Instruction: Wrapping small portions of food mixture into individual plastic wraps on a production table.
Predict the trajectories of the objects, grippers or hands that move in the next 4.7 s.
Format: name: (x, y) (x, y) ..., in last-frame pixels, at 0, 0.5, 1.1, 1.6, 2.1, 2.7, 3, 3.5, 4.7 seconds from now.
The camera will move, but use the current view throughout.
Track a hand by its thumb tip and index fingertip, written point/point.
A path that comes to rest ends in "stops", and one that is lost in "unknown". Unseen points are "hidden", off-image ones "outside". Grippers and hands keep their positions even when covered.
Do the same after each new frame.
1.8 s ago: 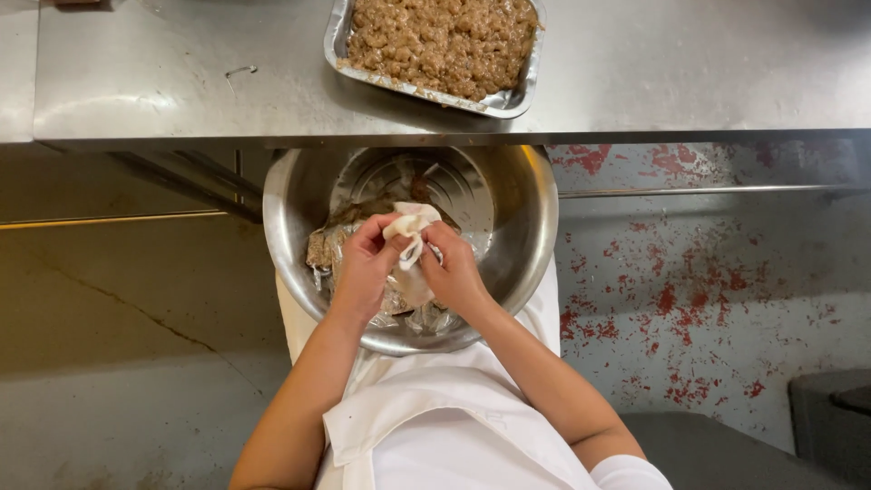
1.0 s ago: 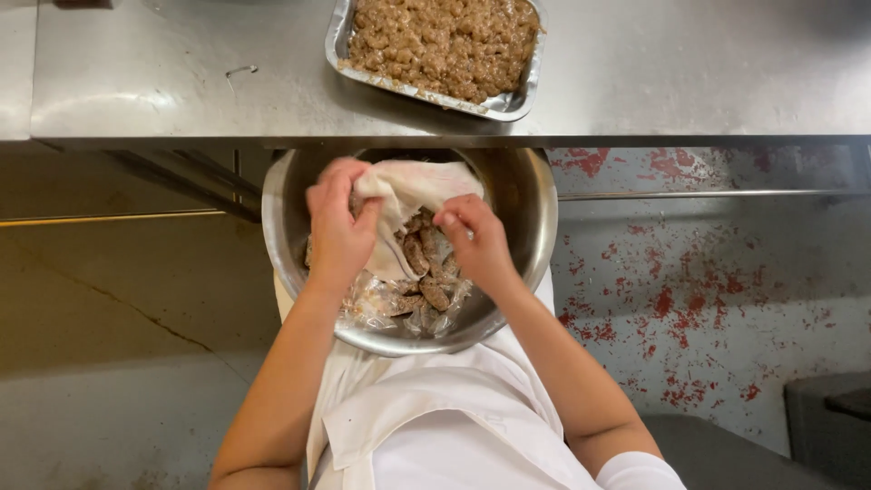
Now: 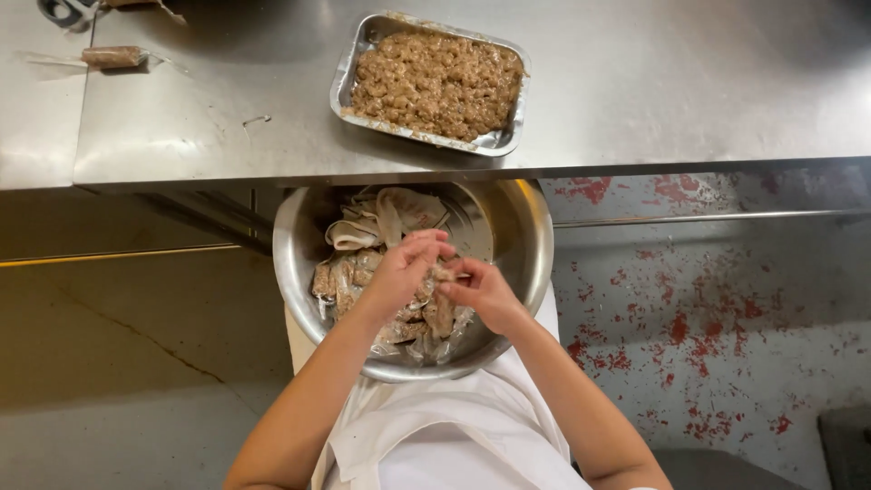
plastic-wrapped meat roll: (442, 274) (435, 322) (503, 296) (561, 273) (442, 261) (438, 316) (433, 313) (430, 299) (311, 134)
left hand: (438, 246)/(454, 251) (408, 229)/(403, 258) (436, 291)/(435, 287) (406, 139)/(425, 82) (434, 268)/(445, 260) (431, 286)/(431, 289) (431, 290)/(430, 287) (408, 260)/(411, 253) (326, 144)/(313, 83)
right hand: (439, 291)/(449, 281) (436, 299)/(425, 307) (446, 290)/(446, 301) (558, 258)/(539, 260) (458, 241)/(450, 242) (442, 288)/(441, 282) (435, 286)/(440, 276) (422, 279)/(411, 279) (459, 318)/(464, 305)

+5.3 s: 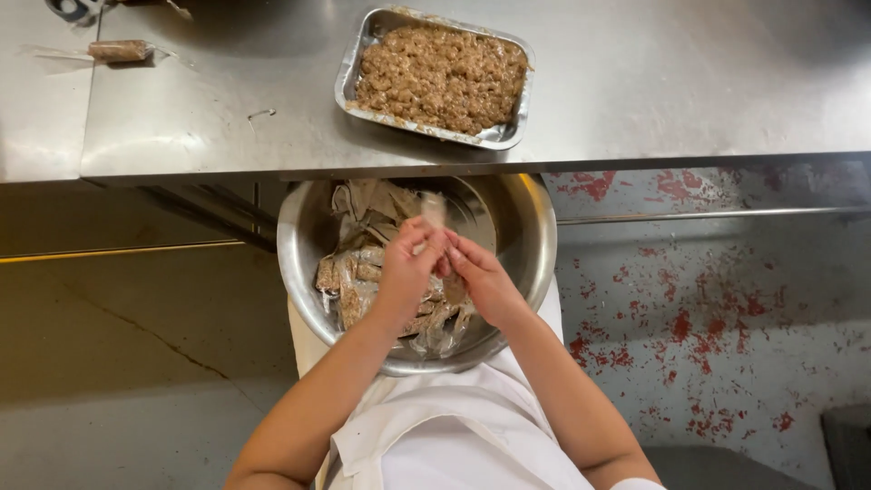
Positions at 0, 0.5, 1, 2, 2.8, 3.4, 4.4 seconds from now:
white cloth: (378, 211) (378, 211) (378, 211) (378, 211) (378, 211) (380, 211) (282, 204)
plastic-wrapped meat roll: (453, 283) (455, 303) (467, 309) (419, 287) (434, 328) (475, 298) (439, 296)
left hand: (442, 231)/(454, 237) (379, 214)/(378, 198) (454, 285)/(452, 275) (415, 257)/(422, 269) (437, 305)/(439, 296) (434, 245)/(436, 233) (222, 174)/(212, 168)
right hand: (452, 250)/(438, 236) (447, 278)/(442, 293) (475, 281)/(471, 287) (434, 263)/(430, 265) (442, 301)/(442, 293) (476, 273)/(463, 276) (431, 286)/(427, 295)

